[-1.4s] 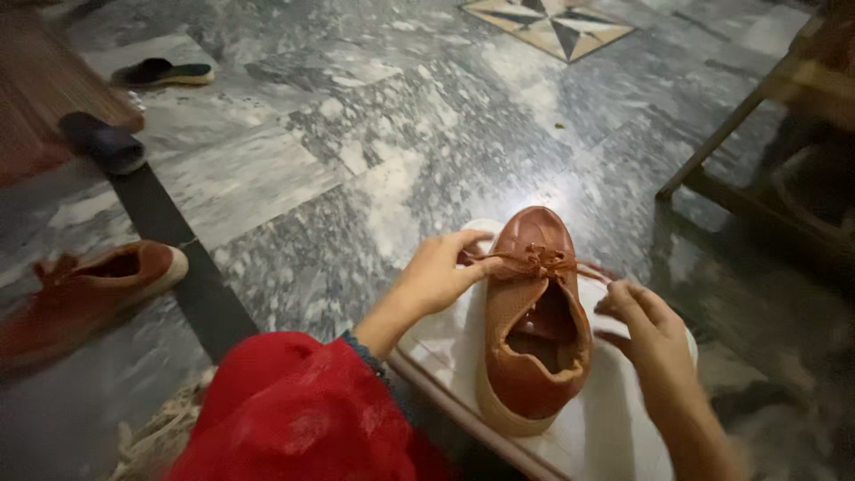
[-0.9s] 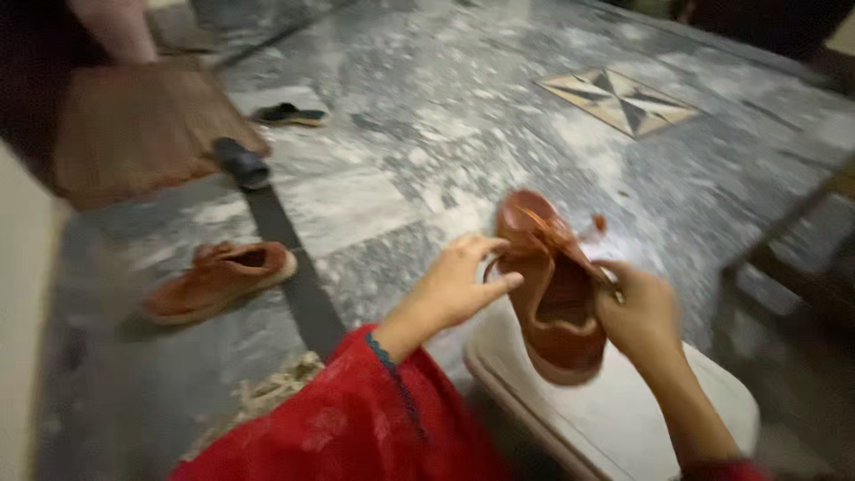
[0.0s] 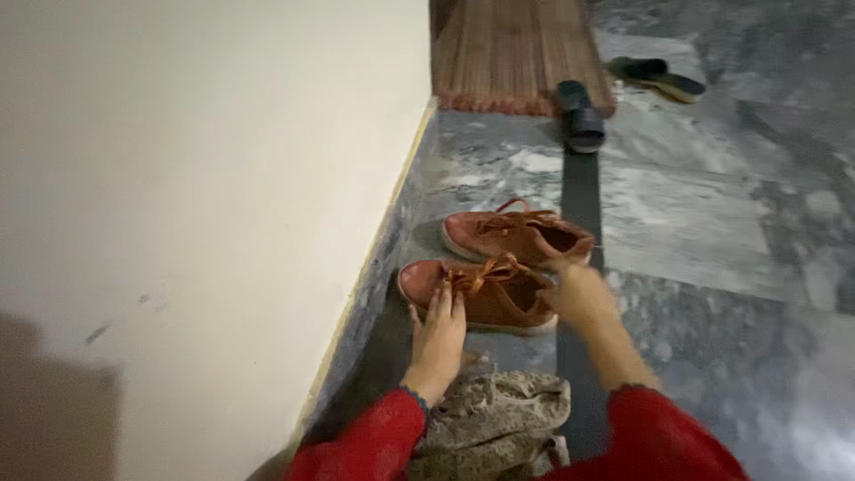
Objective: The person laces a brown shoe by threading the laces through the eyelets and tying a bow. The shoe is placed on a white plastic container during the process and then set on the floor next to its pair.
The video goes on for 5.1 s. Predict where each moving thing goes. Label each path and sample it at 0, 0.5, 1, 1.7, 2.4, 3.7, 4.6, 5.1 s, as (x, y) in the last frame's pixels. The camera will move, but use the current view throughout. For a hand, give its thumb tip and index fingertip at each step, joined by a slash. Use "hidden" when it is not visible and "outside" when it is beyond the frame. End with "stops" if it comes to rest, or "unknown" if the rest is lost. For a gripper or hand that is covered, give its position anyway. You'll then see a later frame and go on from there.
brown lace-up shoe: (481, 294) (487, 297) (489, 300) (505, 266) (505, 266) (505, 266) (505, 266) hidden
brown lace-up shoe: (518, 238) (501, 240) (486, 244) (505, 223) (505, 223) (505, 223) (505, 223) hidden
beige patterned shoe: (497, 404) (497, 404) (497, 404) (485, 377) (479, 341) (561, 329) (561, 329) hidden
left hand: (470, 338)/(459, 282) (466, 304)/(457, 268) (461, 304)/(454, 269) (469, 400)/(480, 339) (470, 351)/(478, 313) unknown
right hand: (544, 291)/(547, 264) (529, 261)/(543, 232) (517, 274)/(524, 238) (497, 407)/(480, 335) (486, 344)/(490, 300) unknown

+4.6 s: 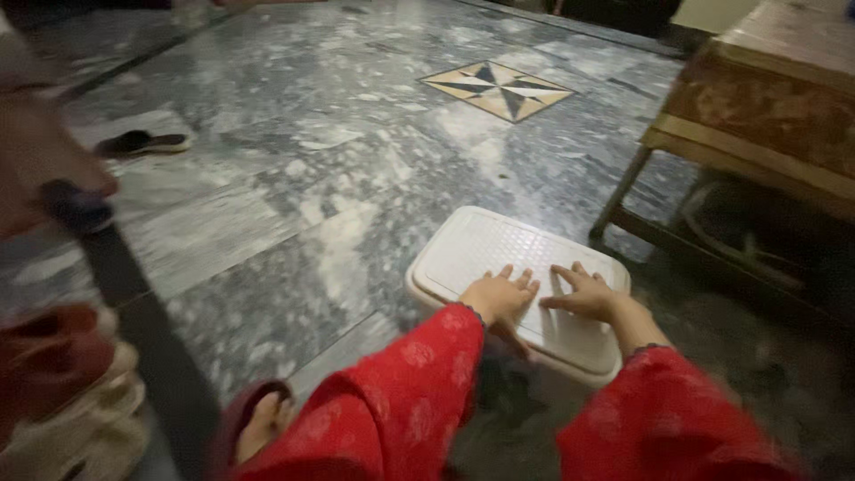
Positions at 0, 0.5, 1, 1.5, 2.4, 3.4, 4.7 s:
white plastic container: (518, 283) (624, 267) (654, 284) (623, 281) stops
left hand: (527, 367)/(540, 280) (643, 301)/(640, 257) (641, 269)/(624, 238) (783, 386)/(798, 346) outside outside outside
right hand: (540, 305)/(552, 267) (645, 275)/(661, 256) (750, 309)/(767, 302) outside outside outside outside

